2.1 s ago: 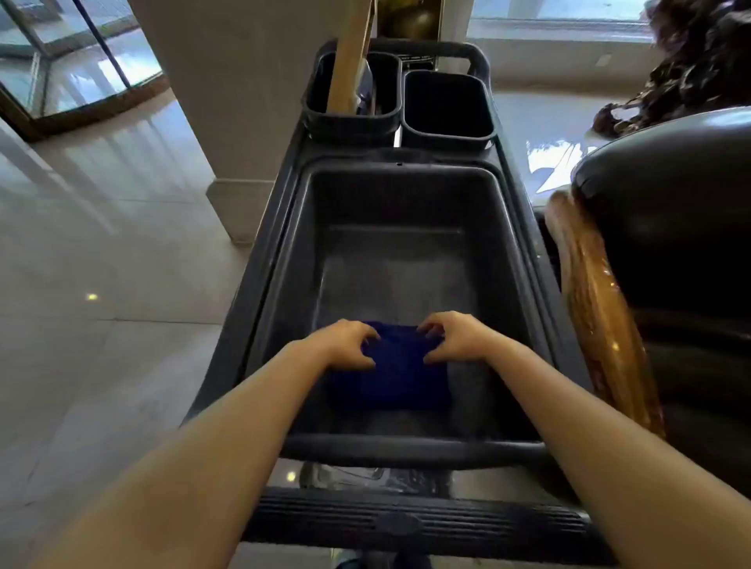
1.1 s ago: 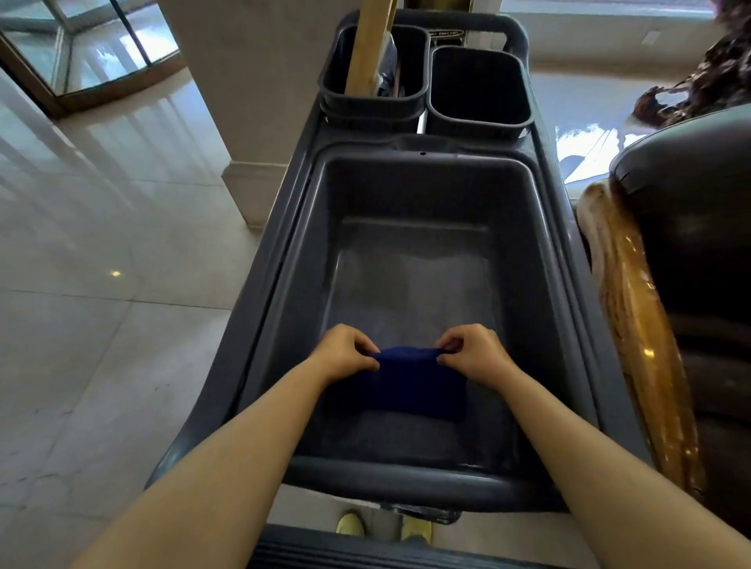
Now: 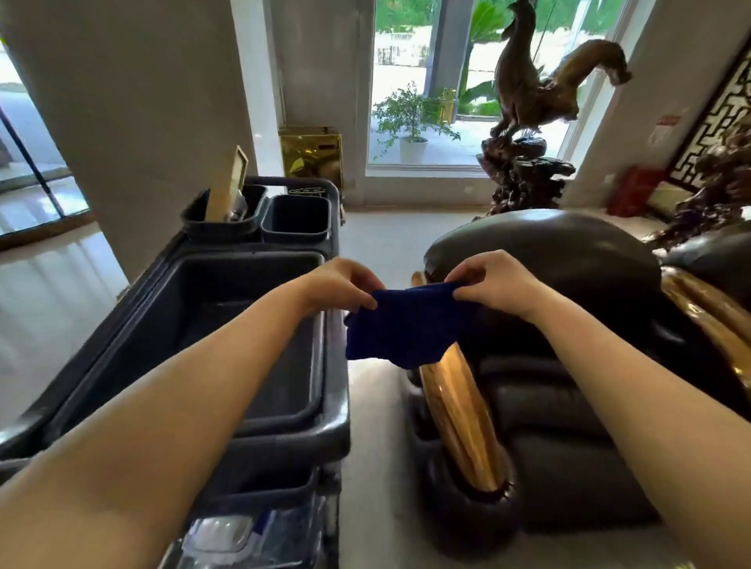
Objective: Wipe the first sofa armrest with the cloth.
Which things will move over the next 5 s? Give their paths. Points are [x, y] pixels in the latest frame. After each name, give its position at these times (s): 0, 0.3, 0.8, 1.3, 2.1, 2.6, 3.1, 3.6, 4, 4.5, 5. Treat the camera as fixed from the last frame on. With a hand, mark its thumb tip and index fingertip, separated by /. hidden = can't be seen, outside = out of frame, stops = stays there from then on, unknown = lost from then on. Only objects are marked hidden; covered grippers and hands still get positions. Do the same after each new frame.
blue cloth: [407, 324] [519, 381] [508, 358] [472, 362] [452, 353] [441, 328] [441, 331] [439, 333] [442, 333] [444, 336] [496, 282]
left hand: [371, 305]/[384, 300] [474, 341]/[487, 335] [477, 337]/[486, 332] [453, 349]/[456, 345] [446, 346]/[436, 331] [437, 319]/[430, 304] [435, 318]/[428, 306] [433, 320]/[427, 305] [436, 325]/[428, 306] [435, 324]/[434, 320] [485, 271]/[490, 267]
right hand: [454, 296]/[442, 285] [554, 335]/[550, 327] [531, 335]/[528, 327] [486, 347]/[485, 339] [452, 343]/[458, 328] [439, 311]/[441, 296] [444, 317]/[436, 308] [437, 316]/[440, 303] [445, 322]/[444, 304] [451, 322]/[449, 319] [516, 276]/[503, 265]

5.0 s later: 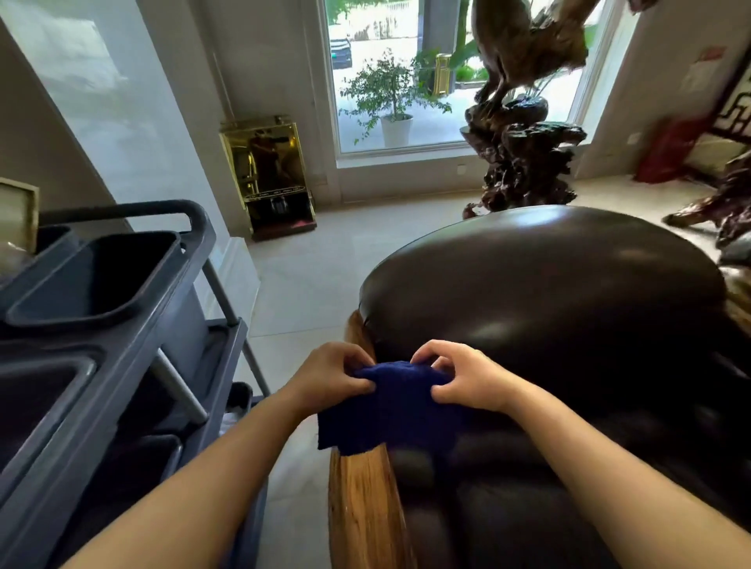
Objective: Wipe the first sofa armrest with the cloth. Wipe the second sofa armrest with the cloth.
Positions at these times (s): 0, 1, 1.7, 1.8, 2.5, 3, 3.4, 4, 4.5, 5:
blue cloth: [391, 408] hidden outside outside outside outside outside outside outside outside

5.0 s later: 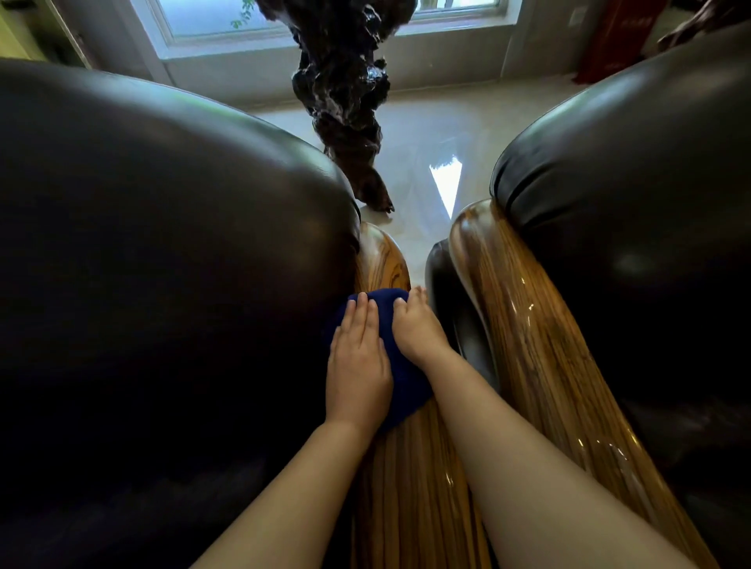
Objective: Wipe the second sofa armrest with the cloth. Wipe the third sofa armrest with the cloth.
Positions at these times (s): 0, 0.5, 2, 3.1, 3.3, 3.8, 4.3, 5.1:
blue cloth: [390, 358] [391, 372] hidden outside outside outside outside [626, 490]
left hand: [374, 334]/[370, 294] [380, 361]/[377, 308] unknown
right hand: [399, 295]/[416, 282] [410, 352]/[415, 312] unknown

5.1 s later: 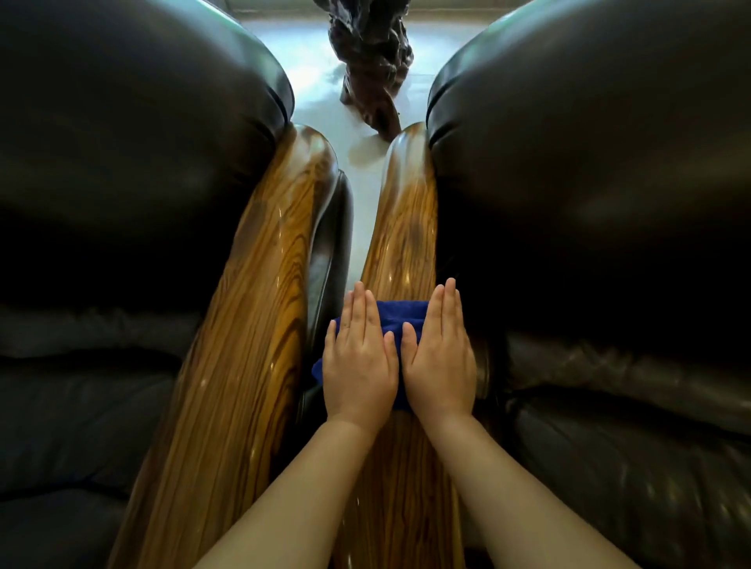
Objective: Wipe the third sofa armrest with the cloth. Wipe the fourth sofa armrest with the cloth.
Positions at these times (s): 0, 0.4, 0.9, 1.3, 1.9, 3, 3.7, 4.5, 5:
blue cloth: [398, 350] [402, 277] [407, 266] [410, 272] [441, 268] hidden hidden outside outside
left hand: [389, 329]/[367, 291] [396, 250]/[381, 214] [393, 269]/[399, 221] [387, 269]/[401, 235] [414, 248]/[424, 225] unknown
right hand: [408, 321]/[442, 284] [414, 247]/[445, 218] [426, 280]/[433, 234] [427, 277]/[429, 256] [476, 253]/[470, 235] unknown

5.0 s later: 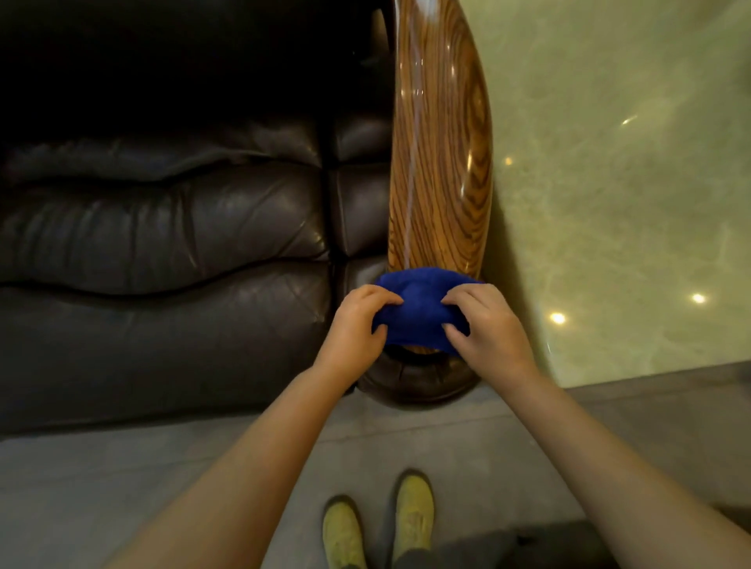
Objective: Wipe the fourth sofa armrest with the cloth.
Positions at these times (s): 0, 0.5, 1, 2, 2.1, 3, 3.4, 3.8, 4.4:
blue cloth: [419, 309] [414, 312] [419, 257] [423, 60] [423, 40] outside outside outside hidden
left hand: [382, 325]/[400, 297] [396, 291]/[361, 261] [404, 233]/[368, 202] [405, 33]/[376, 6] [404, 11]/outside outside outside outside unknown
right hand: [450, 327]/[445, 303] [428, 281]/[476, 251] [433, 227]/[488, 202] [434, 20]/outside outside outside outside outside unknown

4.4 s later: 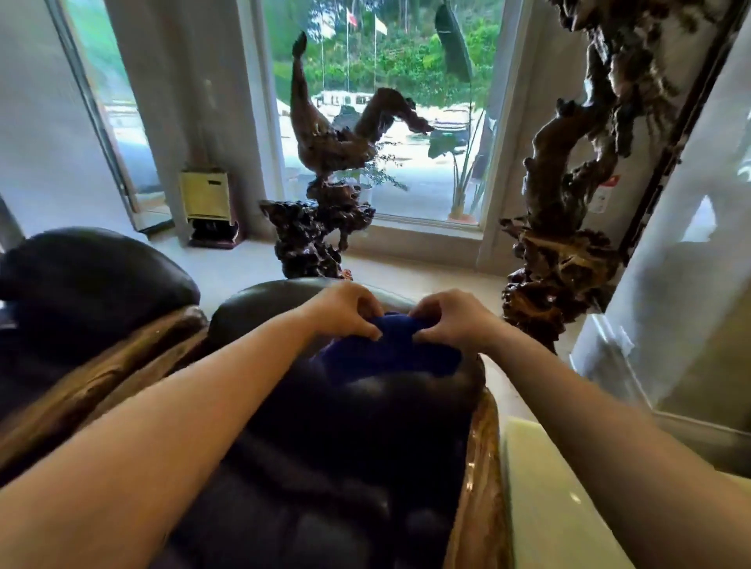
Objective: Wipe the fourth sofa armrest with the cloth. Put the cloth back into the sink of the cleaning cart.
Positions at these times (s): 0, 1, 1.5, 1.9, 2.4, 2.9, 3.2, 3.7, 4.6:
blue cloth: [393, 348] outside outside outside outside outside outside outside outside
left hand: [378, 340]/[380, 322] outside outside outside outside outside outside outside outside
right hand: [414, 339]/[408, 322] outside outside outside outside outside outside outside outside

